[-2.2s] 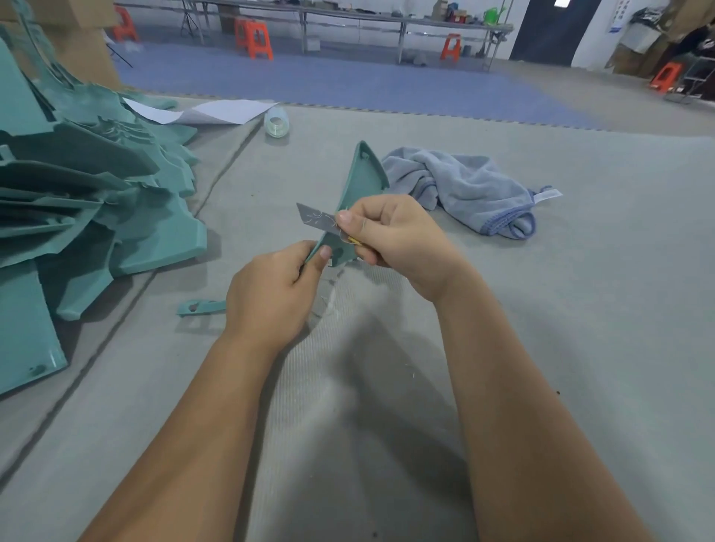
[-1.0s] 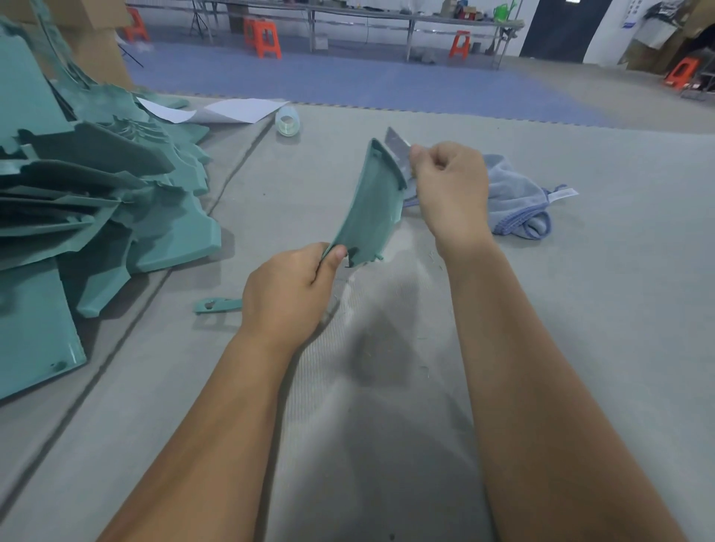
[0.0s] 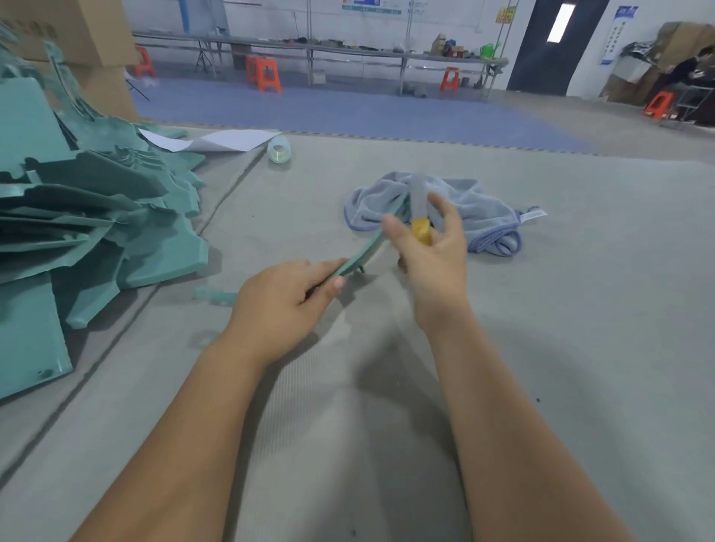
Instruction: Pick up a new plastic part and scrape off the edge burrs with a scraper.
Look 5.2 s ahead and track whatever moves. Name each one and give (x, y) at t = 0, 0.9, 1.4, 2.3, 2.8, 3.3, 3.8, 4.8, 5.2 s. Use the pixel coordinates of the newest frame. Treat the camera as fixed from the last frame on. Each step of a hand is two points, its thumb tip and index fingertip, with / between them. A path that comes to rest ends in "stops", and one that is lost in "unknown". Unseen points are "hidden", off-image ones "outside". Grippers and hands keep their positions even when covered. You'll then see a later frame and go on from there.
teal plastic part with thin arm: (369, 248) (383, 235) (382, 251) (368, 224) (369, 236) (368, 218) (370, 219) (374, 217) (402, 249)
yellow-handled scraper: (420, 218) (441, 207) (434, 221) (341, 271) (431, 238) (346, 257) (359, 255) (425, 241) (476, 251)
left hand: (339, 276)/(354, 256) (363, 271)/(365, 249) (350, 280)/(357, 266) (331, 273)/(320, 300) (334, 275)/(321, 296) (329, 267)/(322, 293) (328, 269)/(319, 296) (337, 262)/(346, 231) (286, 274)/(319, 252)
right hand: (382, 218)/(422, 194) (404, 230)/(416, 223) (449, 192)/(423, 209) (337, 265)/(350, 287) (435, 213)/(438, 237) (347, 249)/(358, 272) (361, 246)/(366, 263) (439, 197)/(425, 237) (427, 239)/(455, 250)

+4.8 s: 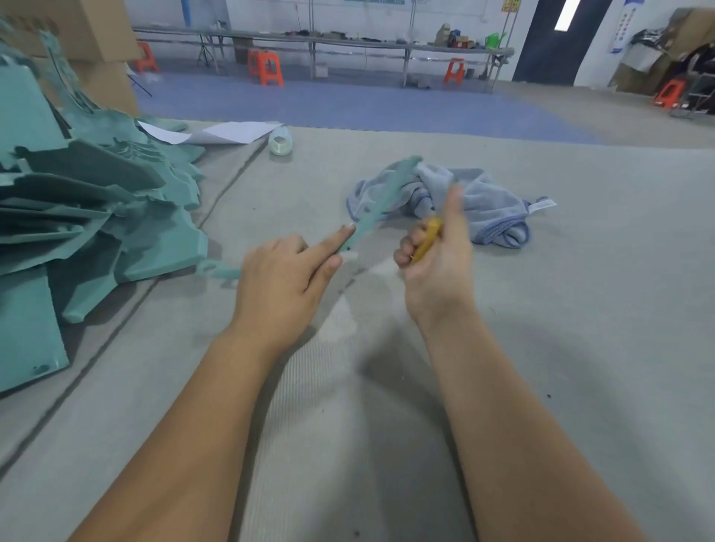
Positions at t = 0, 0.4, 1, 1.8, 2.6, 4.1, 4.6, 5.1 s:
teal plastic part with thin arm: (378, 207) (407, 241) (347, 231) (339, 208) (349, 225) (305, 224) (306, 211) (306, 212)
yellow-handled scraper: (430, 231) (483, 242) (422, 243) (327, 243) (428, 242) (373, 243) (335, 272) (336, 272)
left hand: (339, 254)/(348, 221) (287, 267)/(321, 244) (334, 258)/(341, 257) (318, 236)/(327, 241) (315, 241)/(313, 253) (306, 243)/(313, 235) (303, 232)/(307, 232) (304, 236)/(312, 231)
right hand: (445, 185)/(431, 227) (433, 230)/(462, 242) (390, 224)/(385, 250) (335, 247)/(335, 271) (439, 214)/(418, 242) (381, 237)/(373, 266) (339, 261)/(337, 287) (341, 257)/(343, 286)

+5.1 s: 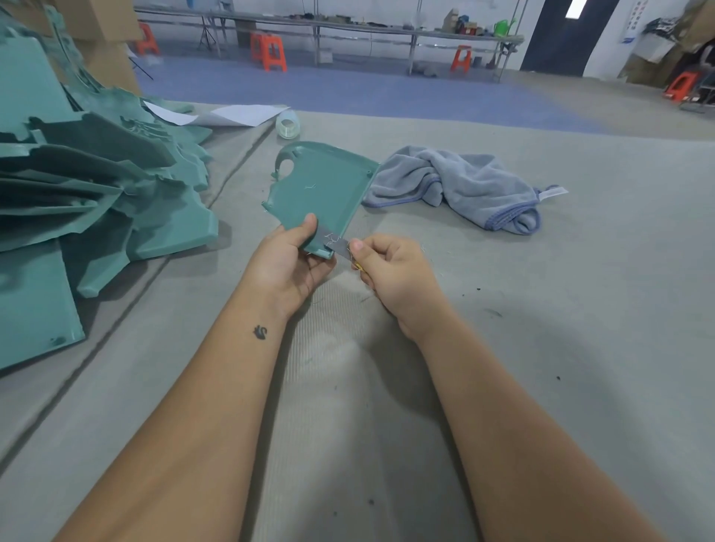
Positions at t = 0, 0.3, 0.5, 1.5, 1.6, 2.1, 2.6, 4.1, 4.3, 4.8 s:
teal plastic part with thin arm: (318, 192) (328, 202) (328, 201) (333, 204) (320, 195) (338, 211) (325, 199) (338, 212) (338, 201) (328, 191)
yellow-handled scraper: (349, 253) (381, 240) (356, 248) (401, 230) (374, 247) (414, 221) (347, 259) (409, 229) (412, 228) (358, 247)
left hand: (316, 217)/(324, 212) (321, 222)/(327, 213) (322, 222)/(329, 214) (321, 227)/(329, 215) (317, 221)/(322, 210) (324, 231)/(332, 219) (316, 223)/(328, 217) (327, 232)/(335, 224) (328, 226)/(334, 213) (324, 221)/(333, 208)
right hand: (353, 238)/(355, 267) (382, 226)/(380, 249) (361, 238)/(365, 264) (401, 215)/(397, 237) (375, 227)/(377, 252) (414, 215)/(407, 234) (347, 243)/(353, 270) (412, 209)/(413, 237) (415, 209)/(413, 233) (360, 234)/(363, 261)

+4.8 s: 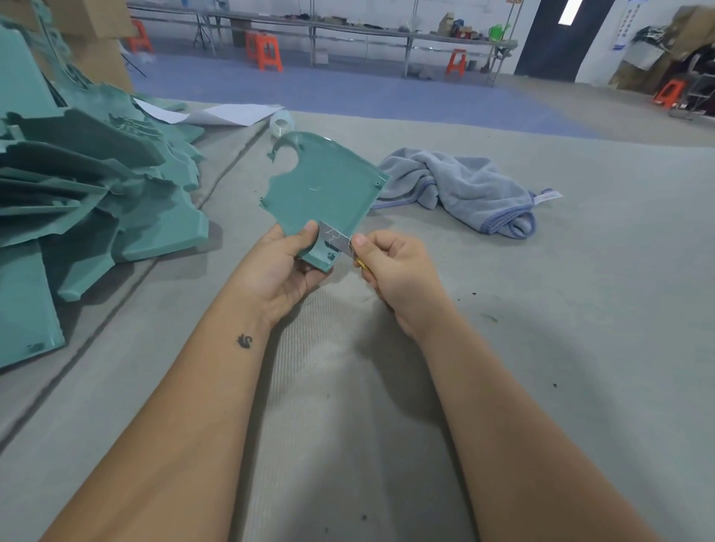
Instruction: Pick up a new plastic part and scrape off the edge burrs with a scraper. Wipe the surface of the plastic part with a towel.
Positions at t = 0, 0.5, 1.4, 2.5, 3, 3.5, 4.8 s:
teal plastic part with thin arm: (322, 192) (349, 195) (324, 192) (307, 184) (314, 204) (327, 219) (330, 178)
yellow-handled scraper: (352, 250) (436, 221) (345, 257) (378, 272) (391, 271) (391, 271) hidden
blue-grey towel: (460, 190) (460, 190) (460, 190) (460, 190) (460, 190) (427, 158) (423, 215)
left hand: (318, 223)/(327, 210) (326, 231)/(335, 212) (311, 220)/(318, 218) (303, 215)/(308, 198) (326, 232)/(316, 212) (315, 214)/(317, 205) (329, 207)/(339, 187)
right hand: (354, 237)/(357, 265) (439, 213)/(428, 233) (348, 241)/(351, 268) (386, 249)/(384, 271) (439, 220)/(450, 179) (489, 185)/(482, 185) (389, 183)/(383, 215)

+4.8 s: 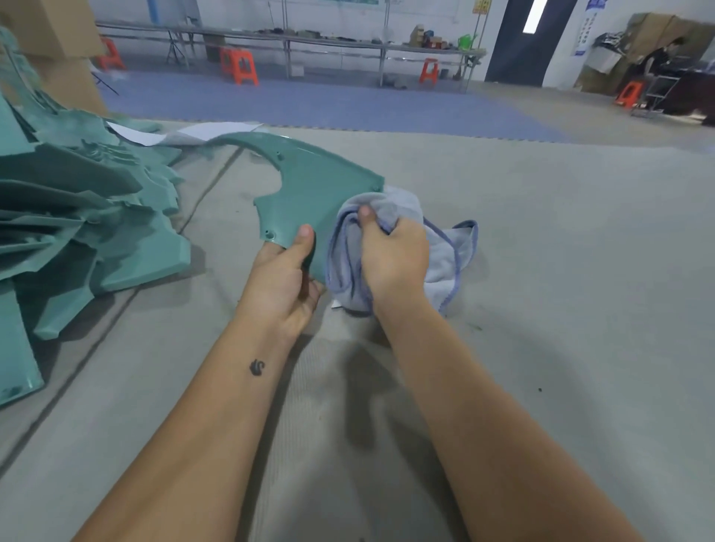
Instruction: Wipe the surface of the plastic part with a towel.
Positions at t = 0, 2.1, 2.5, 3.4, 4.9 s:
teal plastic part with thin arm: (311, 199) (276, 235) (294, 236) (309, 259) (344, 258)
blue-grey towel: (400, 246) (361, 244) (405, 243) (400, 237) (434, 232)
left hand: (311, 227)/(320, 207) (258, 233)/(282, 230) (239, 225)/(259, 216) (288, 246)/(293, 239) (327, 231)/(335, 233)
right hand: (369, 200)/(365, 232) (303, 260)/(299, 272) (367, 257)/(364, 272) (359, 245)/(357, 252) (486, 186)/(472, 214)

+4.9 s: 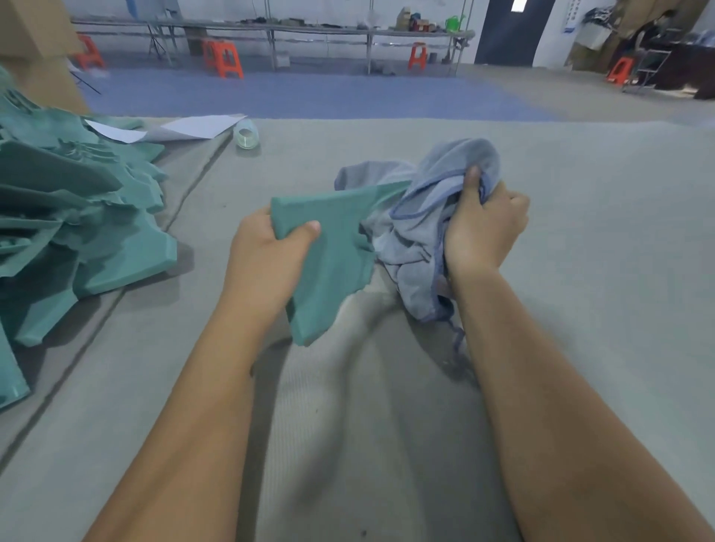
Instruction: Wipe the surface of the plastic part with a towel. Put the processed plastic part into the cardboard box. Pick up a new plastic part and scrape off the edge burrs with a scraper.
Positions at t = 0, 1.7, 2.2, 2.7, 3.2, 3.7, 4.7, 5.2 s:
teal plastic part with thin arm: (330, 246) hidden outside outside hidden hidden hidden hidden
yellow-handled scraper: hidden (442, 276) (442, 276) (442, 276) (442, 276) (442, 276) (442, 276) (421, 283)
blue-grey towel: (427, 218) (390, 201) (390, 201) (390, 201) (390, 201) (390, 193) (428, 173) (428, 173)
teal plastic part with thin arm: (127, 251) (127, 251) (127, 251) (127, 251) (127, 251) (127, 251) (185, 229) (287, 260)
left hand: (314, 220)/(322, 222) outside outside outside outside (307, 274)/(323, 285) (243, 236)/(234, 214) (260, 243)/(235, 220)
right hand: (476, 166)/(464, 197) outside outside outside outside (317, 233)/(319, 227) (340, 218)/(348, 198) (451, 256)/(448, 251)

